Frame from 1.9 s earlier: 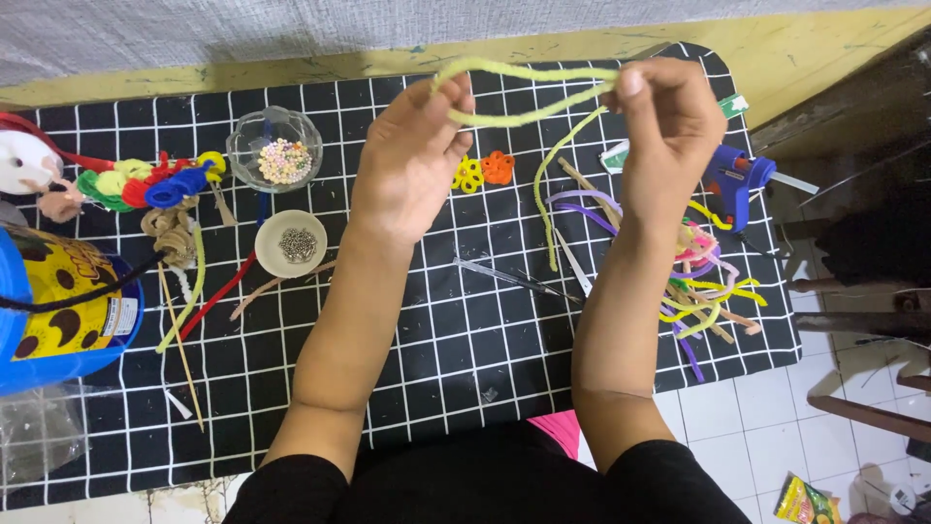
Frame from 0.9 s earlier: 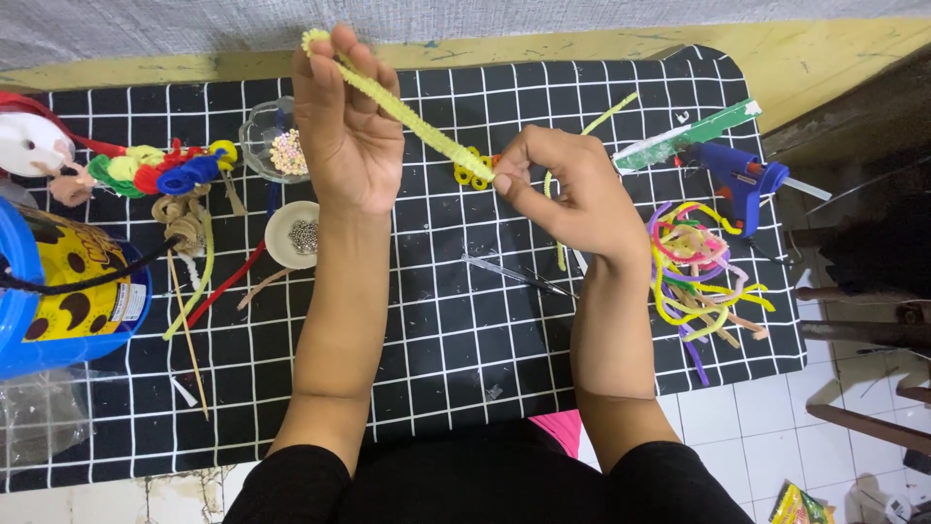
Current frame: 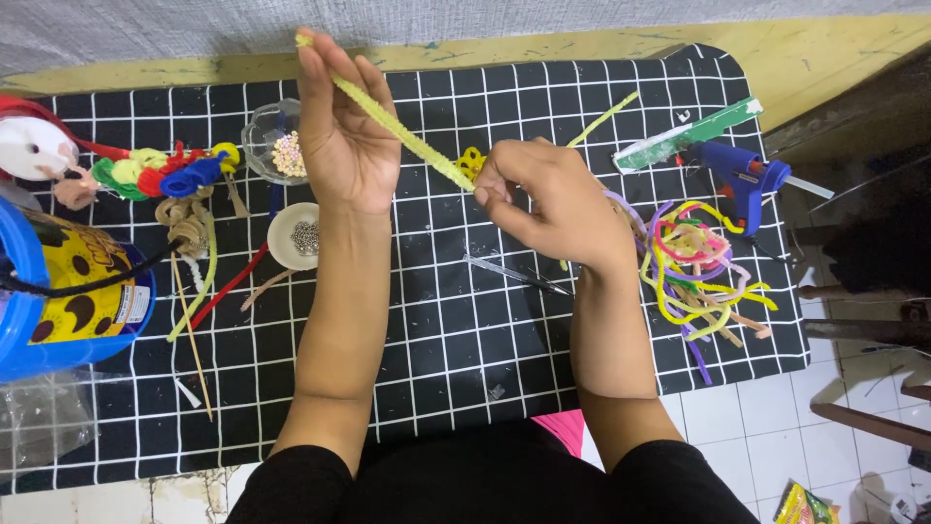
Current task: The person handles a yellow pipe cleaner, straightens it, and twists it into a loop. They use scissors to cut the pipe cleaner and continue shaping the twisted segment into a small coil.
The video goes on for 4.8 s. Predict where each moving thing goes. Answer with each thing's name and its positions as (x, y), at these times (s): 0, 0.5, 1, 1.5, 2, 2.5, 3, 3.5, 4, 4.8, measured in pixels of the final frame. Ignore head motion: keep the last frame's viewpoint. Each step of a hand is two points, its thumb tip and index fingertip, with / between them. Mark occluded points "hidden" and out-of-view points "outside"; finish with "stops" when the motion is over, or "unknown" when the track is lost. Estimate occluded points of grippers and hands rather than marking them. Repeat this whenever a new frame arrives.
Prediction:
pale yellow pipe cleaner: (390, 122) (405, 113) (422, 124) (466, 161) (498, 203) (565, 141) (574, 150) (569, 145) (590, 165) (586, 166)
black and pink scissors: (585, 264) (585, 264) (585, 264) (601, 298) (613, 301) (600, 277) (591, 279) (602, 285) (596, 256) (584, 226)
left hand: (311, 64)/(304, 38) (341, 50)/(339, 22) (373, 67)/(371, 47) (469, 89)/(471, 56) (532, 134)/(533, 110) (565, 152)/(568, 132) (566, 158)/(573, 147) (563, 155)/(568, 143) (580, 172)/(585, 165) (574, 172)/(580, 169)
right hand: (491, 193)/(500, 200) (508, 172)/(505, 175) (574, 155)/(568, 136) (609, 332)/(609, 302) (620, 327)/(617, 276) (617, 330)/(564, 305) (620, 343)/(557, 315) (659, 343)/(558, 310) (631, 312)/(556, 282) (607, 260)/(547, 246)

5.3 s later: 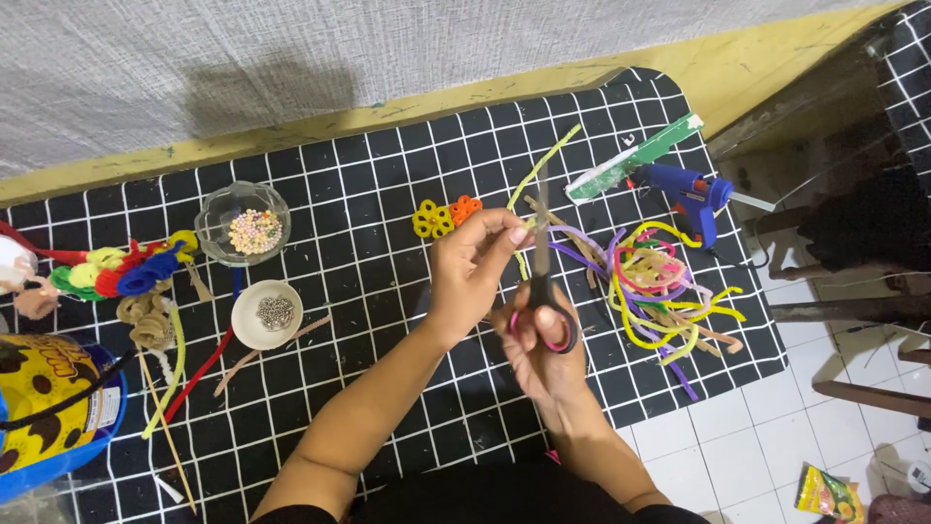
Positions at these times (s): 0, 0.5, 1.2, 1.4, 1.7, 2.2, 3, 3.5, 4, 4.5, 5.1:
pale yellow pipe cleaner: (527, 226) (465, 270) (465, 286) (465, 285) (452, 268) (458, 271) (464, 263) (463, 262) (465, 262) (444, 244) (428, 220)
long pale yellow pipe cleaner: (524, 185) (524, 185) (524, 185) (524, 185) (524, 185) (524, 185) (504, 207) (506, 195) (551, 162) (455, 210) (391, 260)
short pale yellow pipe cleaner piece: hidden (473, 260) (481, 269) (478, 267) (465, 242) (514, 269) (481, 276) stops
black and pink scissors: (541, 279) (555, 326) (552, 339) stops
left hand: (521, 228)/(525, 224) (494, 216)/(494, 212) (499, 227)/(499, 221) (494, 226)/(495, 219) (490, 206)/(492, 202) (488, 220)/(487, 210) (473, 228)/(475, 204) (469, 230)/(473, 203) (473, 226)/(479, 209) (446, 195)/(446, 177) (421, 184)/(433, 158)
right hand: (541, 311)/(517, 302) (569, 370)/(577, 342) (519, 237)/(517, 222) (490, 229)/(494, 221) (513, 194)/(513, 188) (532, 231)/(524, 218) (520, 212)/(505, 203) (509, 211)/(504, 201) (559, 168)/(575, 151) (519, 257)/(505, 204) (495, 283)/(467, 239)

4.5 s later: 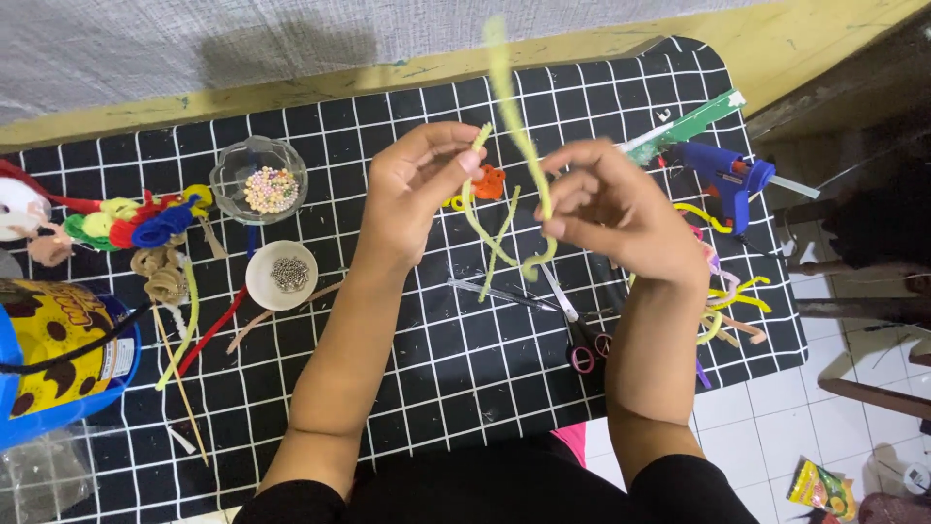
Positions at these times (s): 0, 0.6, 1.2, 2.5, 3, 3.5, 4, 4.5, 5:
pale yellow pipe cleaner: (470, 211) (456, 184) (521, 189) (519, 234) (440, 300) (437, 319) (434, 340) (410, 360) (429, 361)
long pale yellow pipe cleaner: (529, 153) (478, 198) (534, 183) (523, 230) (415, 227) (299, 224) (540, 254) (477, 280) (356, 275)
left hand: (475, 159)/(476, 140) (452, 144)/(466, 117) (519, 207)/(527, 182) (516, 240)/(527, 230) (521, 247)/(534, 245) (537, 229)/(529, 242) (535, 263)/(536, 267) (542, 287)/(540, 294) (557, 266)/(550, 292)
right hand: (548, 230)/(539, 171) (520, 256)/(494, 208) (554, 198)/(556, 169) (533, 229)/(530, 240) (540, 224)/(538, 242) (557, 239)/(558, 253) (564, 266)/(566, 249) (560, 276)/(572, 279) (584, 270)/(589, 291)

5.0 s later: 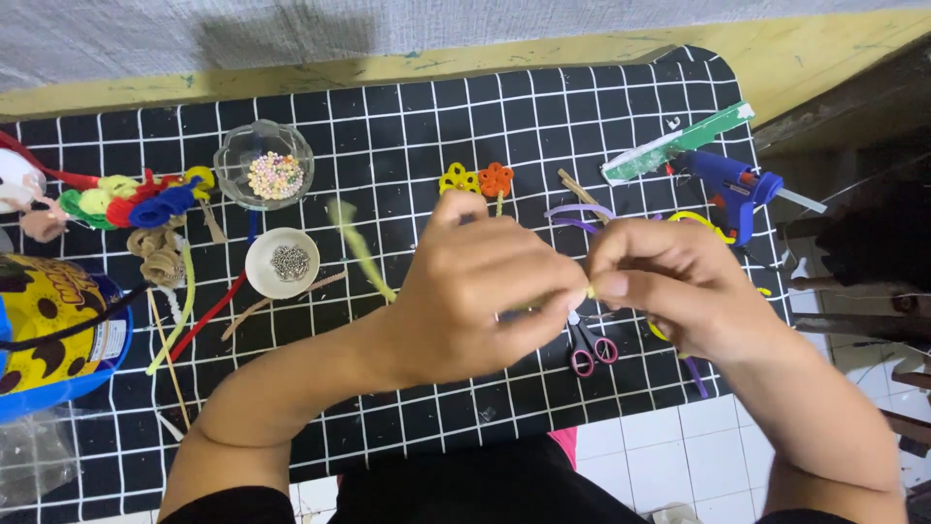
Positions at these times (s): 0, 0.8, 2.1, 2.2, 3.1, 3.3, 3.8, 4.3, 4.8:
pale yellow pipe cleaner: (440, 364) (470, 366) (543, 317) (547, 311) (491, 337) (481, 341) (456, 333) (462, 215) (454, 146)
long pale yellow pipe cleaner: (371, 274) (518, 292) (506, 340) (504, 342) (561, 242) (552, 238) (569, 274) (632, 283) (614, 261)
left hand: (577, 275)/(568, 300) (582, 296)/(588, 300) (576, 247)/(575, 242) (575, 247)/(581, 245) (546, 235)/(525, 255) (539, 232)/(516, 249) (519, 228)/(511, 236) (442, 237)/(446, 246) (401, 115)/(412, 74)
right hand: (599, 279)/(603, 301) (602, 296)/(612, 283) (551, 259)/(591, 221) (556, 250)/(587, 221) (577, 241)/(581, 240) (566, 236)/(567, 229) (575, 212)/(555, 218) (535, 202)/(531, 206) (573, 155)/(571, 165)

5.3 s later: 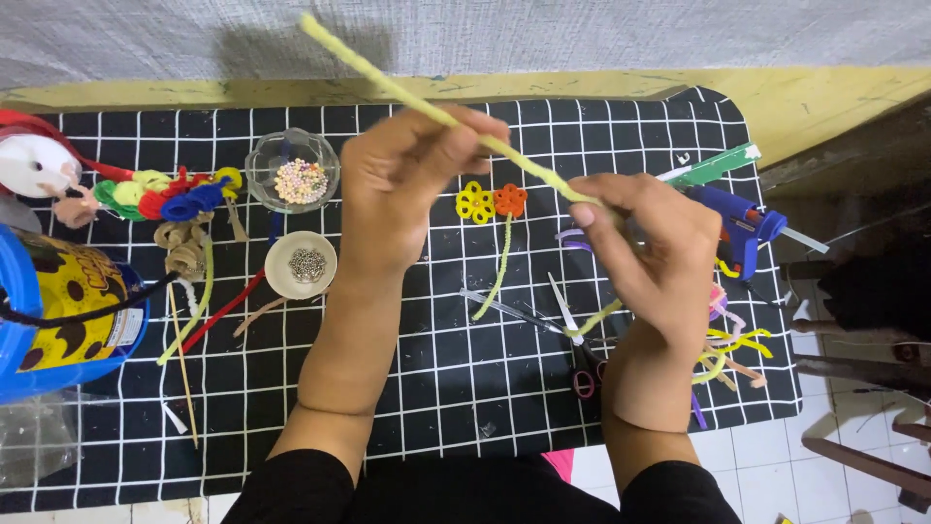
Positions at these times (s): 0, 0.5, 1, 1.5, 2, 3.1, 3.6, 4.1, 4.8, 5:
pale yellow pipe cleaner: (429, 109) (376, 74) (347, 73) (298, 66) (346, 71) (349, 77) (348, 74) (322, 68) (329, 59) (340, 61)
long pale yellow pipe cleaner: (614, 306) (610, 208) (686, 130) (668, 205) (677, 133) (715, 155) (740, 144) (691, 113) (705, 111) (710, 113)
left hand: (472, 138)/(489, 127) (403, 98)/(407, 81) (374, 87)/(373, 66) (313, 78)/(316, 53) (344, 78)/(339, 57) (306, 79)/(295, 49) (286, 81)/(284, 52) (259, 77)/(251, 45) (274, 75)/(273, 44) (287, 73)/(291, 44)
right hand: (581, 202)/(576, 192) (605, 211)/(584, 178) (800, 166)/(783, 138) (700, 205)/(689, 199) (779, 132)/(735, 134) (841, 169)/(789, 163) (857, 165)/(837, 147) (840, 123)/(813, 102) (883, 137)/(878, 130) (909, 154)/(916, 149)

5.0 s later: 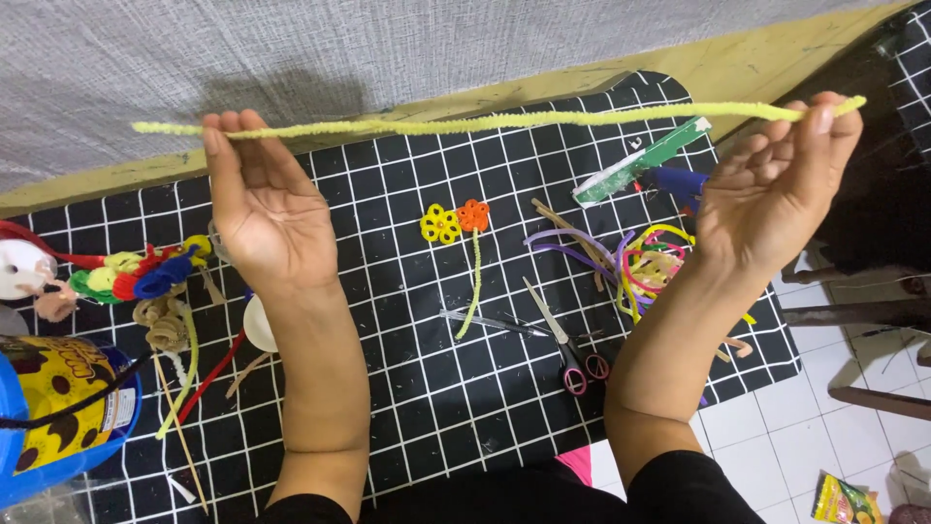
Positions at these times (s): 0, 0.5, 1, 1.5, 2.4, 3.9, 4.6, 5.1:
pale yellow pipe cleaner: (255, 134) (288, 133) (287, 150) (279, 147) (325, 140) (360, 133) (390, 151) (493, 301)
long pale yellow pipe cleaner: (618, 115) (645, 126) (659, 140) (666, 142) (684, 142) (623, 129) (533, 187) (573, 212)
left hand: (213, 150)/(213, 122) (237, 139)/(230, 111) (209, 143)/(199, 116) (205, 156)/(189, 142) (208, 144)/(214, 135) (255, 137)/(253, 127) (307, 147)/(323, 131) (473, 329)/(505, 313)
right hand: (823, 116)/(830, 109) (864, 127)/(851, 110) (881, 134)/(886, 106) (900, 157)/(906, 146) (893, 145)/(913, 125) (884, 139)/(902, 125) (531, 200)/(525, 174) (646, 167)/(642, 149)

